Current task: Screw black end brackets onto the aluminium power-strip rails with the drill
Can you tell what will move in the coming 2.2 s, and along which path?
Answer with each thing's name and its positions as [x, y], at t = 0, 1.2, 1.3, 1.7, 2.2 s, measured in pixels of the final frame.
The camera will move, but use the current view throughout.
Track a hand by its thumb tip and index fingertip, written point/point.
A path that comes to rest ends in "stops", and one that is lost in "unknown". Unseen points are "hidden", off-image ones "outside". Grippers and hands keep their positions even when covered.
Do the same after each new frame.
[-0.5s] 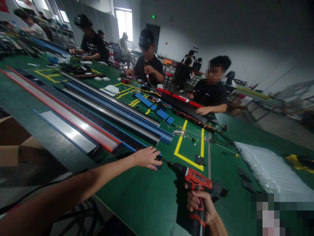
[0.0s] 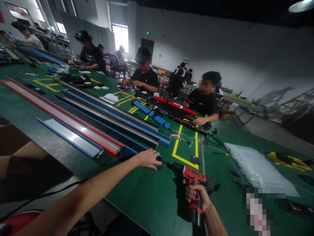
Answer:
red and black cordless drill: [194, 180] [213, 208] [212, 208] [213, 208] [211, 205]
left hand: [156, 170]/[160, 163] [147, 163]/[151, 158] [144, 161]/[149, 156] [136, 154]/[140, 151] [147, 144]/[150, 140]
right hand: [190, 187]/[187, 183] [208, 218]/[206, 211] [208, 216]/[206, 210] [208, 217]/[207, 209] [207, 215]/[204, 205]

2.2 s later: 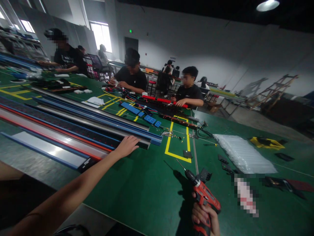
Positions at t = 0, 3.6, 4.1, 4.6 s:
red and black cordless drill: [204, 195] hidden hidden [224, 221]
silver rail with black edges: [89, 124] [105, 134] stops
left hand: [139, 146]/[141, 141] [167, 171]/[171, 168] [169, 170]/[174, 167] [170, 177]/[172, 176]

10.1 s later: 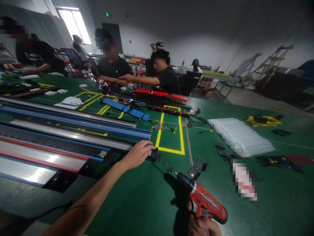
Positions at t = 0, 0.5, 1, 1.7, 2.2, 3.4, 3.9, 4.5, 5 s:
red and black cordless drill: hidden [199, 189] [198, 186] [198, 186] [198, 182] [197, 176] [197, 174] [197, 171] [197, 171]
left hand: [149, 150]/[156, 149] [152, 164]/[159, 154] stops

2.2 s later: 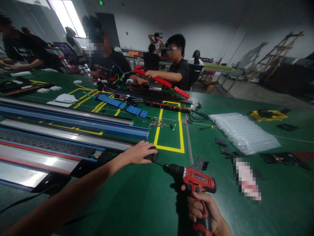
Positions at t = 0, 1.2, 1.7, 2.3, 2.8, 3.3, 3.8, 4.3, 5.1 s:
red and black cordless drill: [198, 184] [198, 176] [198, 174] [197, 171] stops
left hand: [150, 162]/[157, 153] [151, 161]/[156, 154] [151, 161]/[156, 153] [151, 161]/[156, 153] [151, 161]/[156, 153] [151, 162]/[156, 154] [151, 161]/[156, 153] [153, 161]/[157, 144] [153, 163]/[156, 153]
right hand: [193, 193]/[187, 190] [195, 185]/[191, 185] [195, 182]/[193, 184] [196, 181]/[194, 182] [195, 182]/[193, 182] [196, 181]/[194, 182] [195, 181]/[192, 181] [195, 185]/[189, 182] [194, 176]/[193, 182]

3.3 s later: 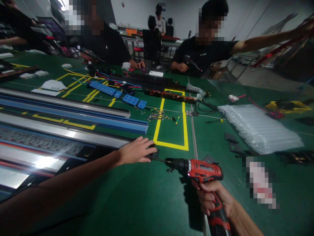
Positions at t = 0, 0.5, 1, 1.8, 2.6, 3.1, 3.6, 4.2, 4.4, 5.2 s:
red and black cordless drill: [205, 174] [204, 174] [205, 175] [204, 174] [204, 173] [204, 175] [208, 176] [221, 185] [219, 185] [217, 188]
left hand: [150, 160]/[156, 151] [150, 160]/[155, 151] [152, 160]/[157, 141] [152, 162]/[155, 151] [150, 165]/[154, 150] [150, 164]/[155, 150] [151, 164]/[156, 150] [155, 161]/[154, 158] [157, 160]/[155, 160] [161, 159]/[164, 159]
right hand: [202, 186]/[200, 187] [201, 186]/[198, 186] [201, 191]/[193, 187] [200, 180]/[198, 187] [201, 183]/[200, 186] [201, 189]/[194, 185] [205, 193]/[197, 186] [215, 203]/[207, 193] [214, 201]/[205, 191] [213, 209]/[201, 198]

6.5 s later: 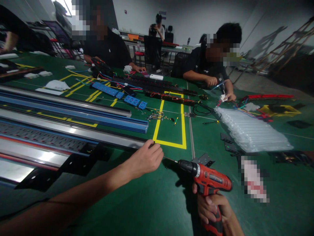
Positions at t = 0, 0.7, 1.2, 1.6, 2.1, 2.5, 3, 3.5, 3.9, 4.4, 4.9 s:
red and black cordless drill: [211, 182] [218, 184] [232, 189] [232, 189] [231, 185] [221, 180] [205, 165] [203, 163] [202, 162] stops
black end bracket: [198, 161] [198, 161] [198, 161] [202, 158] [207, 154] [204, 148] stops
left hand: [160, 155]/[160, 155] [168, 162]/[166, 140] [198, 176]/[190, 164] [207, 168]/[204, 157] [210, 153]/[211, 146] [166, 175]/[169, 171] [146, 158]/[155, 151] [147, 155]/[153, 151] stops
right hand: [206, 200]/[195, 190] [212, 201]/[203, 189] [227, 203]/[221, 190] [227, 202]/[221, 189] [223, 198]/[216, 185] [213, 191]/[205, 180] [199, 177]/[194, 171] [198, 177]/[192, 171] [197, 176]/[192, 170] stops

